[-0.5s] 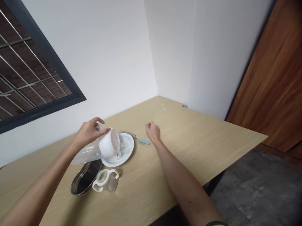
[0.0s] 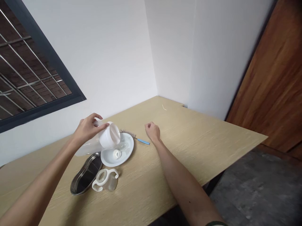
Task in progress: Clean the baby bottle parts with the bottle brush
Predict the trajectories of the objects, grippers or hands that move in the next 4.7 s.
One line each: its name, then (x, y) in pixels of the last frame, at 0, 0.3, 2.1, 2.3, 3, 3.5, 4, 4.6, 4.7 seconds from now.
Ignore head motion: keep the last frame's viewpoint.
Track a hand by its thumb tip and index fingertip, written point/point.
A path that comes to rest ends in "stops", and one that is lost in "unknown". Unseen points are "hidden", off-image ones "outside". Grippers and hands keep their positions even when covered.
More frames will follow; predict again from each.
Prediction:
translucent plastic pitcher with white lid: (99, 140) (91, 144) hidden hidden (40, 182) stops
left hand: (108, 124)/(102, 121) (101, 126)/(94, 122) unknown
right hand: (148, 125)/(148, 127) (148, 125)/(147, 128) (148, 123)/(149, 124) (147, 124)/(148, 125) (147, 125)/(146, 126) (146, 124)/(146, 129) (143, 127)/(144, 130) (141, 128)/(143, 133) (140, 129)/(143, 134)

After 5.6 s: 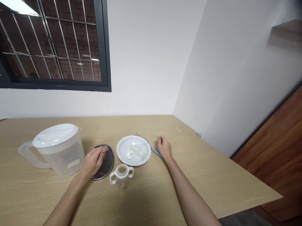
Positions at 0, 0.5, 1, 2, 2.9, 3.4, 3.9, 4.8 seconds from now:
bottle brush with blue handle: (149, 146) (149, 146) (149, 146) (149, 146) (149, 146) (149, 145) (148, 141) (158, 129)
left hand: (104, 151)/(105, 154) (105, 152)/(105, 156) (106, 153)/(106, 156) (105, 152)/(103, 157) (107, 153)/(105, 158) (107, 153)/(105, 158) (108, 154)/(105, 160) (136, 148)/(135, 142)
right hand: (159, 138)/(157, 139) (158, 138)/(157, 139) (158, 141)/(157, 142) (148, 141)/(152, 150) (159, 142)/(163, 147) (154, 153)/(157, 154) (151, 147)/(156, 152) (164, 135)/(162, 141)

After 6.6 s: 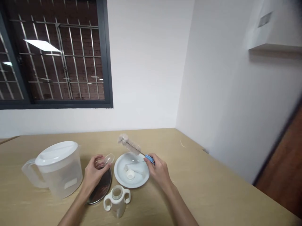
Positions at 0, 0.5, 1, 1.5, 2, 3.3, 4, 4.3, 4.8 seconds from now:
bottle brush with blue handle: (137, 150) (131, 156) (131, 158) (131, 156) (130, 158) (126, 162) stops
clear baby bottle nipple: (109, 159) (103, 162) (105, 162) (105, 161) stops
left hand: (109, 163)/(102, 157) (106, 165)/(95, 158) (105, 166)/(94, 158) (105, 166)/(94, 158) (105, 167)/(95, 160) (97, 161)/(98, 163) (96, 161)/(96, 162) (97, 161)/(95, 161) (100, 164)/(95, 161)
right hand: (147, 159)/(147, 158) (140, 164)/(142, 162) (140, 164)/(142, 163) (140, 164)/(142, 163) (139, 166)/(141, 165) (135, 169)/(136, 167) stops

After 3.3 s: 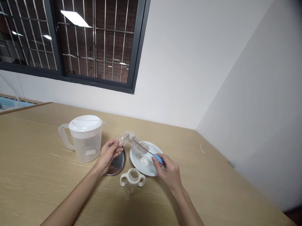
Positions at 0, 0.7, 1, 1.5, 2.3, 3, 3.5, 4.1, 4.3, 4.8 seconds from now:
left hand: (118, 140)/(118, 142) (117, 140)/(116, 141) (118, 140)/(115, 139) (121, 144)/(115, 139) (122, 146)/(115, 139) stops

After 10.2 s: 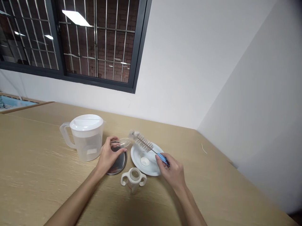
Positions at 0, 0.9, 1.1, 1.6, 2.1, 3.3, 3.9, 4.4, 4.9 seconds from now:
clear baby bottle nipple: (124, 143) (121, 138) (123, 140) (122, 138) (121, 136) (124, 140) (125, 142) stops
left hand: (125, 148)/(117, 138) (121, 142)/(116, 137) (120, 141)/(118, 138) (119, 139)/(118, 139) (118, 138)/(119, 139) (123, 145)/(118, 138) (124, 146)/(118, 139) stops

